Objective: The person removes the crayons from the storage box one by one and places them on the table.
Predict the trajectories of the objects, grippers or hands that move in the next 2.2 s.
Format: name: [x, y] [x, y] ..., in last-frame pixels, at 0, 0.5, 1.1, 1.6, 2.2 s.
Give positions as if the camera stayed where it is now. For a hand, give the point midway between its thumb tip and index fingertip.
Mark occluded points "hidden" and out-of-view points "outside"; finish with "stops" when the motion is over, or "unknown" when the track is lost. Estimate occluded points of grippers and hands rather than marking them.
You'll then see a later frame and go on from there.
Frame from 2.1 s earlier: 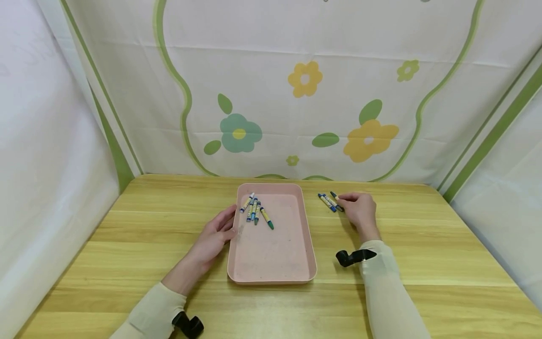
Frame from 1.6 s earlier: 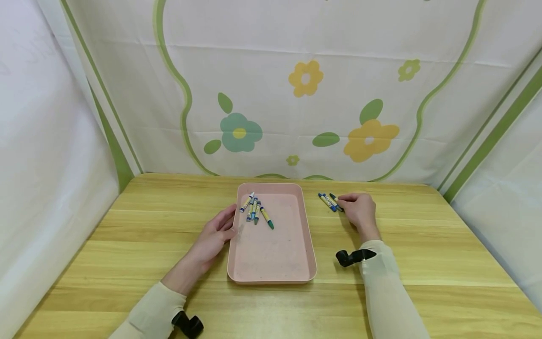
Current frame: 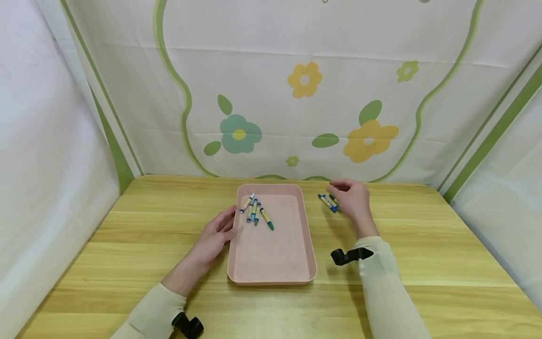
right hand: [330, 185] [316, 185] [301, 186] [293, 190] [280, 192]

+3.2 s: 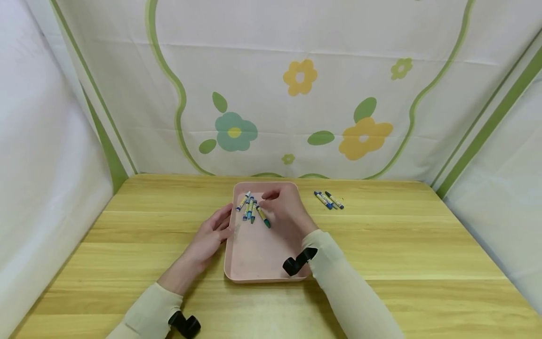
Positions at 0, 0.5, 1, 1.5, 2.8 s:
green crayon: [263, 217] [264, 217] [263, 217] [264, 215] [279, 195]
right hand: [260, 202] [260, 211] [258, 216] [260, 215] [274, 193]

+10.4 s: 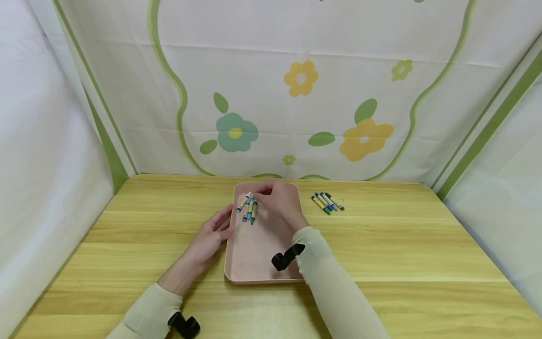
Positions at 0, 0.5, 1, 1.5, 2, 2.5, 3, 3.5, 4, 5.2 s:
gray-green crayon: [253, 213] [253, 213] [254, 214] [253, 214] [258, 211] [258, 210] [260, 208] [260, 204] [262, 199] [308, 188]
right hand: [253, 195] [250, 202] [251, 204] [250, 209] [255, 208] [254, 210] [259, 209] [260, 205] [260, 199] [306, 185]

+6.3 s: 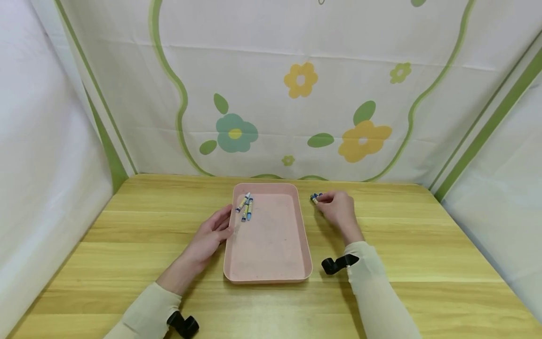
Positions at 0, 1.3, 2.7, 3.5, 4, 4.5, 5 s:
right hand: [317, 203] [314, 203] [296, 186] [265, 185] [253, 188] [246, 193] [247, 200]

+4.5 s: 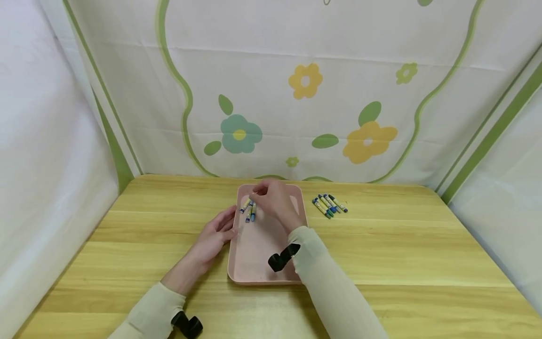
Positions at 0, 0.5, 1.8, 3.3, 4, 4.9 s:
light blue crayon: [253, 211] [254, 210] [257, 208] [262, 199] [267, 193] [301, 190]
right hand: [250, 194] [251, 200] [254, 206] [259, 198] [264, 192] [299, 188]

